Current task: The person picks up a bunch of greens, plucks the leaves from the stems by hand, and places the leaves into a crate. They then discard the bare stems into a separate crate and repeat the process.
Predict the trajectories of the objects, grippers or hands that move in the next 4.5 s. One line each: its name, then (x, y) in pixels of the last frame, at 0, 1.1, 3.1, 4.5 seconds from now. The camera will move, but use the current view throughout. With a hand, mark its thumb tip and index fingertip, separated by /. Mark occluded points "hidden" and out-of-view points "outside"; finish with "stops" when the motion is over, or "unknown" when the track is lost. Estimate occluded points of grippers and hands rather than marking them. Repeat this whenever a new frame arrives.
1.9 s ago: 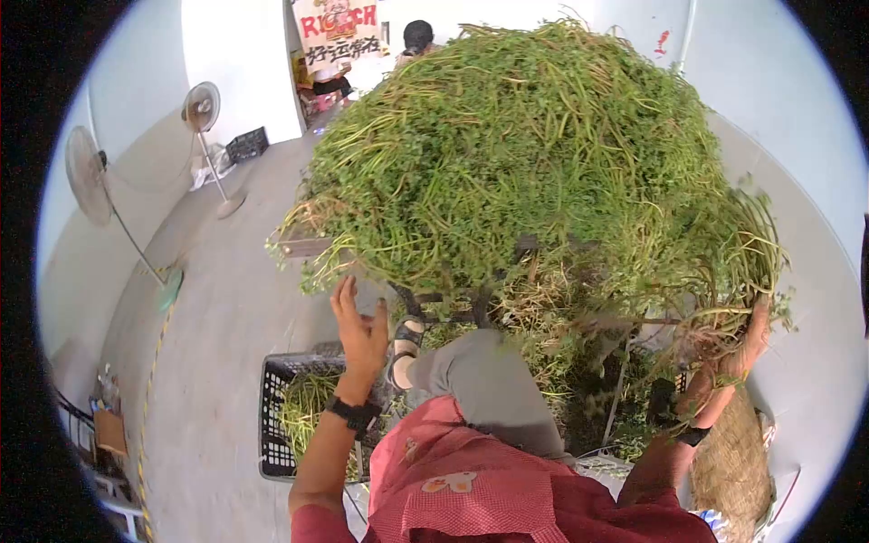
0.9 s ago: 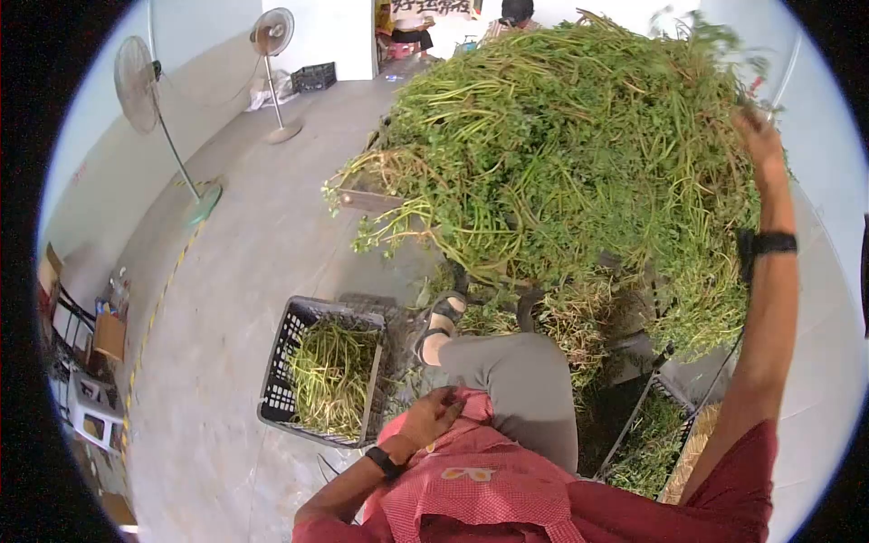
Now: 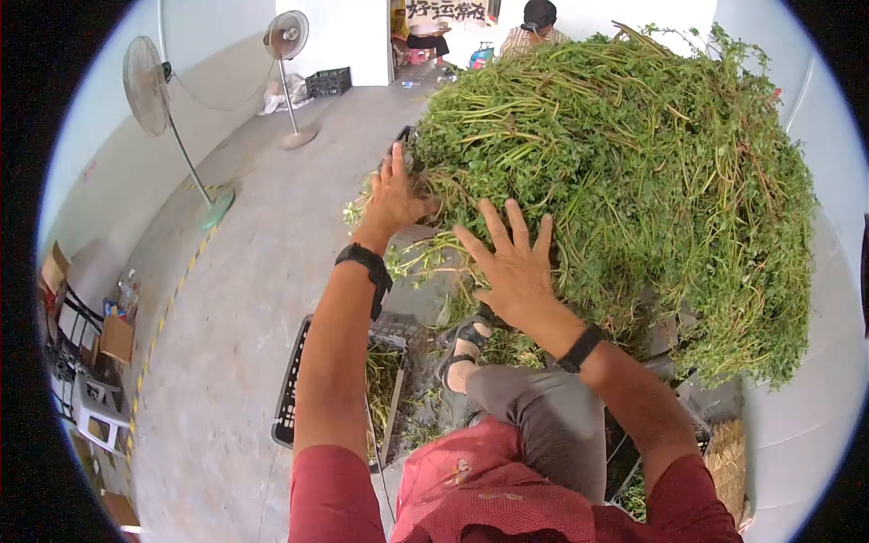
branched sprig of greens: hidden (574, 270) (572, 443) (555, 437)
left hand: (431, 201)/(394, 142) (591, 326)/(579, 292) (572, 437)/(574, 449) (527, 469)/(544, 445)
right hand: (482, 290)/(466, 230) (597, 270)/(616, 253) (642, 374)/(636, 362) (600, 450)/(605, 436)

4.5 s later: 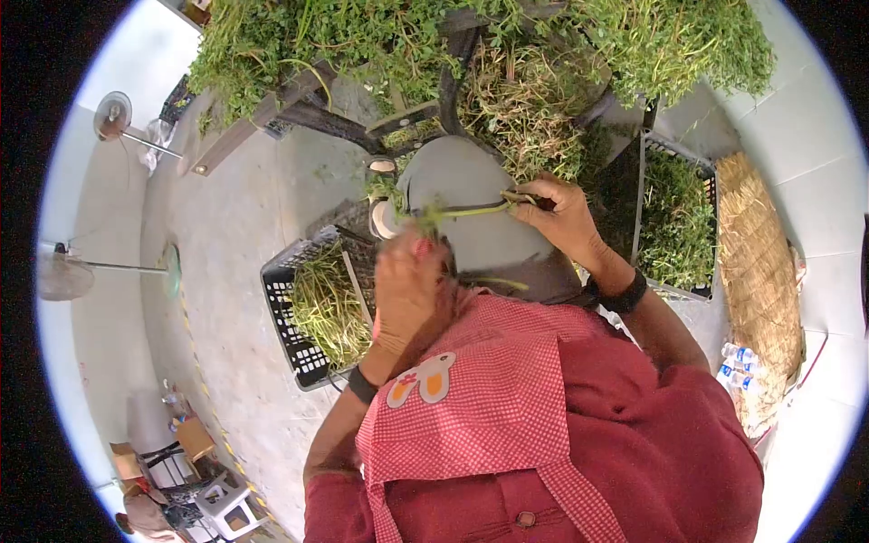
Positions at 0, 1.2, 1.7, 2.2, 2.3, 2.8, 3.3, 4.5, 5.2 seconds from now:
branched sprig of greens: (441, 224) (514, 169) (474, 195) (332, 241) (324, 249) (316, 234) (427, 213) (402, 226) (394, 218)
left hand: (440, 278)/(428, 239) (508, 183)/(509, 157) (470, 214)/(468, 214) (308, 199)/(332, 203) (290, 200)/(318, 202) (179, 231)/(186, 243) (364, 176)/(380, 163) (350, 190)/(375, 170) (361, 188)/(388, 173)
right hand: (515, 213)/(517, 194) (563, 157)/(569, 186) (511, 215)/(517, 204) (673, 115)/(645, 107) (686, 116)/(657, 106) (728, 107)/(706, 107) (620, 127)/(632, 97) (445, 270)/(448, 252) (432, 216)/(437, 204)

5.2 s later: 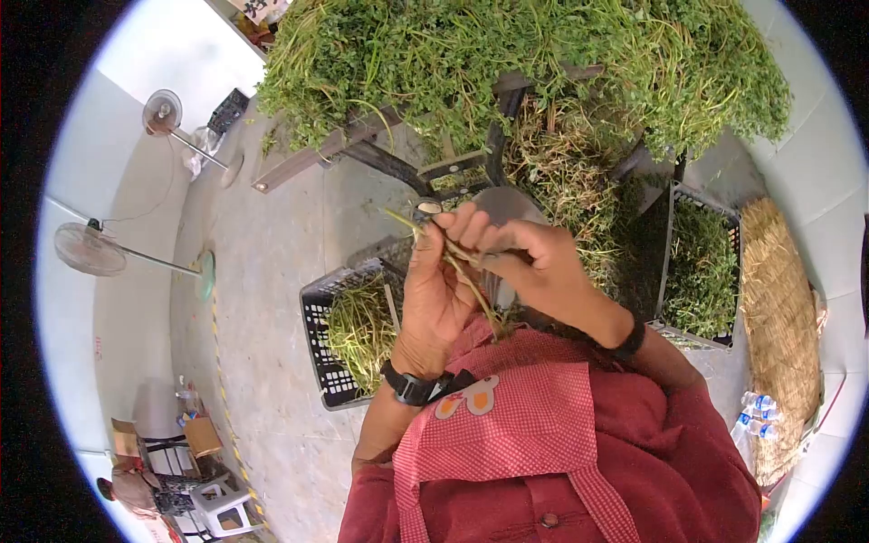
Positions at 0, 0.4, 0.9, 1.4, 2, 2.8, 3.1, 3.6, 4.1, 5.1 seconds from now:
branched sprig of greens: (455, 258) (459, 257) (424, 226) (422, 231) (419, 251) (447, 265) (457, 279) (447, 282) (448, 289) (450, 289)
left hand: (427, 229)/(451, 219) (427, 227)/(452, 213) (373, 202)/(389, 194) (366, 202)/(384, 192) (350, 210)/(359, 219) (400, 212)/(413, 220) (403, 212)/(418, 223) (380, 206)/(385, 215) stops
right hand: (488, 259)/(492, 249) (511, 272)/(509, 241) (513, 258)/(503, 236) (481, 305)/(478, 288) (555, 223)/(545, 233) (498, 282)/(494, 271) (512, 220)/(524, 220) (509, 261)/(493, 256) (490, 259)/(484, 249) (509, 278)/(488, 276)

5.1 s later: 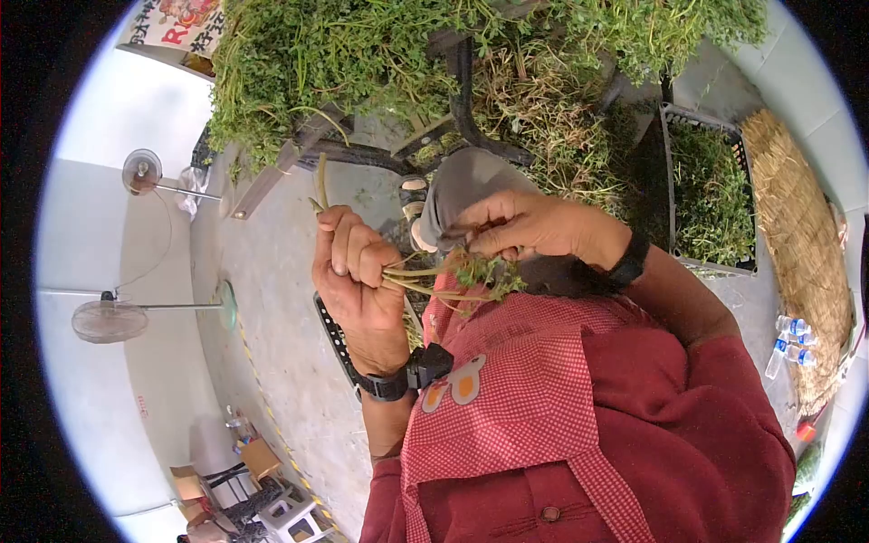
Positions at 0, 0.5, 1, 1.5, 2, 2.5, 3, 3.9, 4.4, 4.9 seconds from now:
branched sprig of greens: (410, 276) (408, 274) (401, 268) (438, 275) (397, 258) (339, 267) (343, 293) (359, 291) (358, 287) (341, 292)
handful of plucked leaves: hidden hidden hidden hidden hidden hidden (457, 227) (497, 197) (510, 167) (520, 144)
left hand: (322, 216)/(323, 228) (327, 219)/(330, 236) (306, 227)/(309, 240) (362, 224)/(374, 235) (314, 225)/(321, 234) (285, 251)/(291, 260) (263, 263)/(270, 283) (271, 258)/(284, 284) (272, 259)/(284, 283) (263, 270)/(279, 290)
right hand: (474, 249)/(455, 250) (466, 270)/(465, 266) (481, 248)/(468, 240) (467, 225)/(473, 214) (484, 199)/(474, 214) (543, 305)/(538, 332) (437, 250)/(435, 241) (463, 167)/(460, 179) (444, 289)/(429, 266) (503, 137)/(504, 146)

